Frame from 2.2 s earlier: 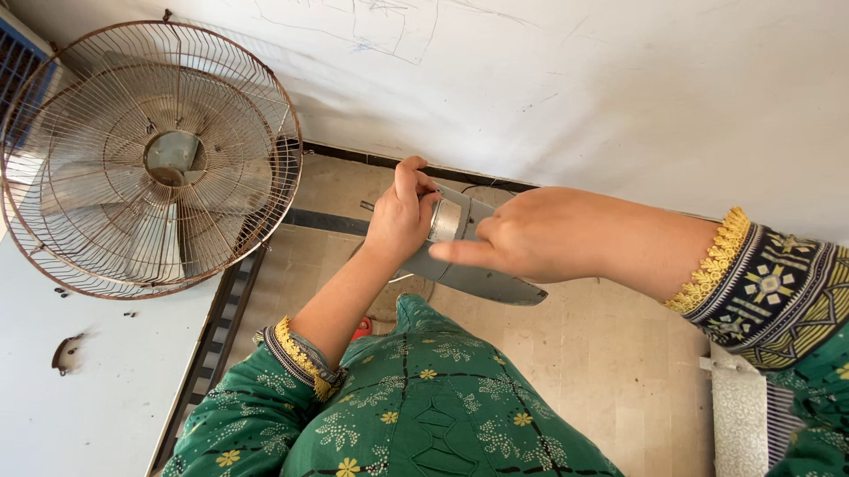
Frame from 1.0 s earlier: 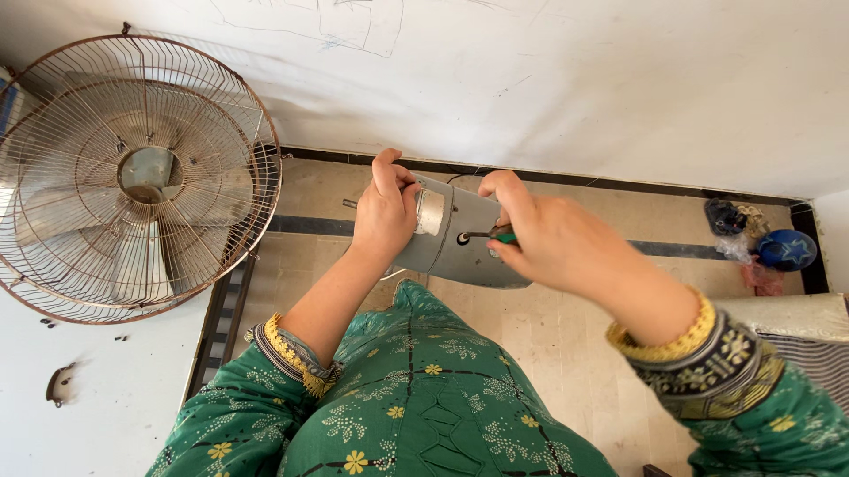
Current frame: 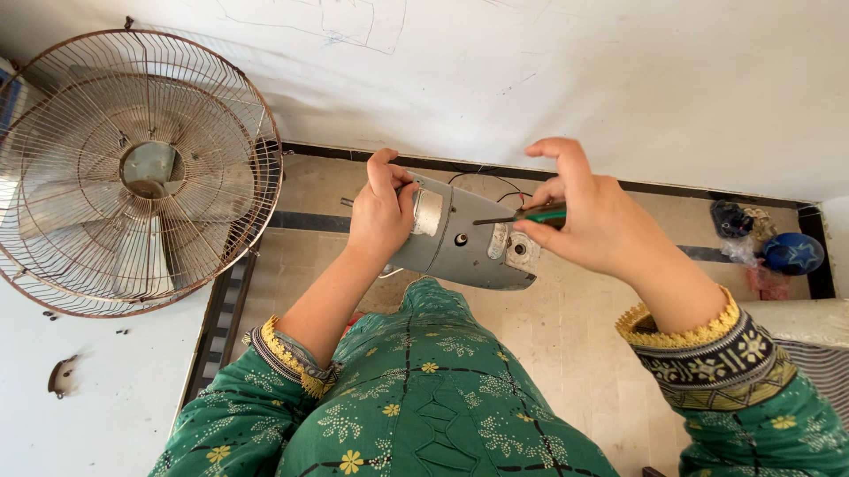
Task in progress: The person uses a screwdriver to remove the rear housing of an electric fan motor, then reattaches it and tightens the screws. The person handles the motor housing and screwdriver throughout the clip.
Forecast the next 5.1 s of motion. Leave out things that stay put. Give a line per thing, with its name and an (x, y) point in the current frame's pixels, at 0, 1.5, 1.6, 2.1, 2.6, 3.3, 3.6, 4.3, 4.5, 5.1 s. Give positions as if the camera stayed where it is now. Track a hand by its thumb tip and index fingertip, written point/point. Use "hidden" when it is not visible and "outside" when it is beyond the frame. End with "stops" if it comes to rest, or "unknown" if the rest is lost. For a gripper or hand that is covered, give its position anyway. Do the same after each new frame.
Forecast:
green-handled screwdriver: (528, 217) (525, 213) (517, 226) (501, 235) (501, 235) (500, 235) (500, 236) (507, 212) (525, 212) (498, 189)
left hand: (411, 184)/(393, 155) (410, 184)/(393, 157) (410, 185)/(395, 158) (411, 186)/(394, 159) (411, 186)/(395, 160) (410, 187)/(394, 159) (411, 186)/(394, 160) (412, 187)/(394, 160) (414, 189)/(395, 163) (423, 216)/(414, 183)
right hand: (519, 224)/(538, 154) (519, 215)/(544, 157) (515, 238)/(521, 176) (504, 253)/(485, 204) (502, 251)/(484, 204) (499, 252)/(481, 206) (499, 253)/(483, 206) (499, 205)/(525, 166) (525, 196)/(560, 154) (505, 198)/(533, 176)

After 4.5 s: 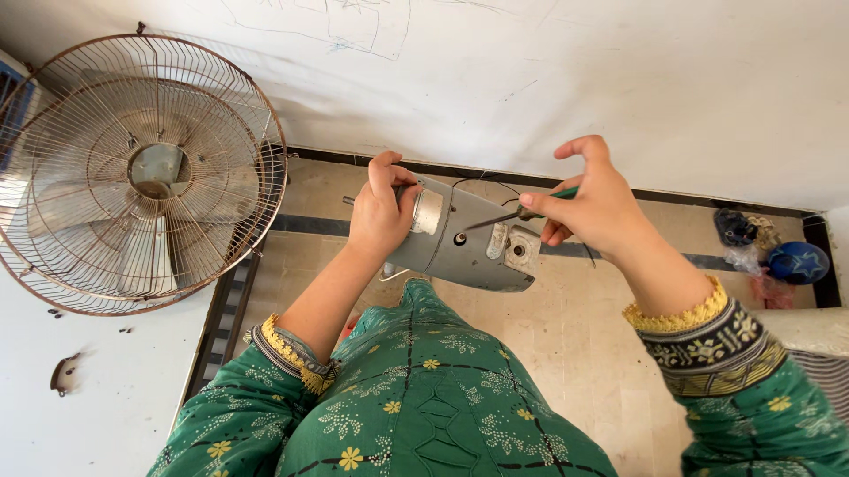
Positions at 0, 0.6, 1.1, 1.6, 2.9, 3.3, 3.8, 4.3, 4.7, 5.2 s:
gray fan motor with housing: (447, 235) (432, 236) (419, 246) (416, 253) (413, 254) (413, 252) (414, 251) stops
green-handled screwdriver: (525, 209) (498, 187) (485, 228) (483, 267) (489, 260) (494, 261) (515, 256) (522, 244) (509, 249) (488, 227)
left hand: (415, 187)/(396, 160) (423, 213)/(415, 181) (416, 220)/(412, 179) (417, 228)/(429, 186) (411, 228)/(423, 154) (415, 227)/(432, 158) (425, 236)/(406, 152) (413, 224)/(424, 161) (427, 232)/(395, 157) (430, 232)/(389, 156)
right hand: (525, 193)/(560, 152) (506, 196)/(534, 175) (492, 239)/(519, 219) (488, 285)/(517, 266) (496, 280)/(524, 264) (503, 278)/(536, 261) (523, 272)/(568, 244) (530, 259)/(577, 228) (518, 261)/(561, 217) (491, 236)/(516, 173)

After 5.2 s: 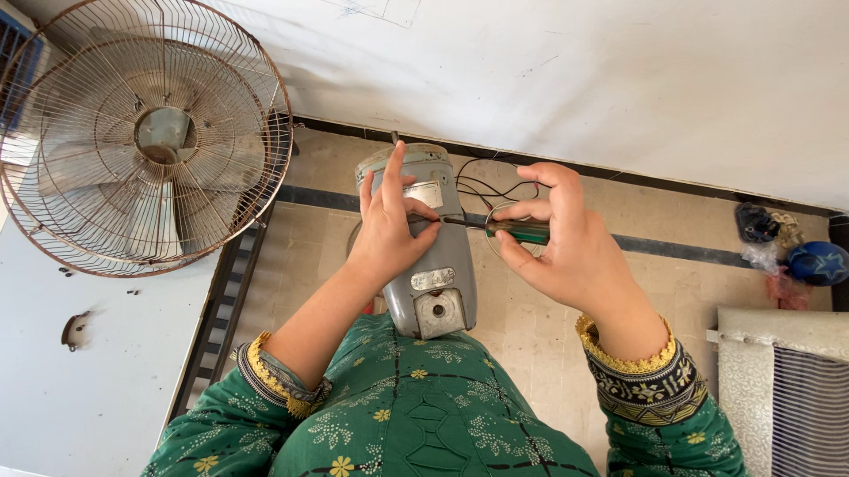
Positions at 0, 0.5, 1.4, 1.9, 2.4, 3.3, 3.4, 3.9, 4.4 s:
gray fan motor with housing: (419, 240) (420, 239) (424, 240) (424, 240) (425, 241) (431, 236) (435, 234) (437, 215) (439, 204)
green-handled screwdriver: (496, 228) (493, 225) (482, 201) (486, 209) (483, 207) (486, 209) (493, 205) (498, 179) (502, 165)
left hand: (437, 226)/(397, 146) (438, 227)/(400, 148) (434, 237)/(404, 155) (437, 239)/(409, 156) (436, 240)/(410, 157) (437, 246)/(416, 168) (436, 248)/(412, 167) (478, 258)/(412, 166) (466, 247)/(414, 141)
right hand: (500, 237)/(530, 172) (498, 233)/(523, 166) (479, 205)/(470, 165) (482, 216)/(478, 160) (471, 215)/(466, 158) (485, 217)/(469, 166) (491, 210)/(481, 159) (497, 191)/(497, 124) (507, 179)/(495, 111)

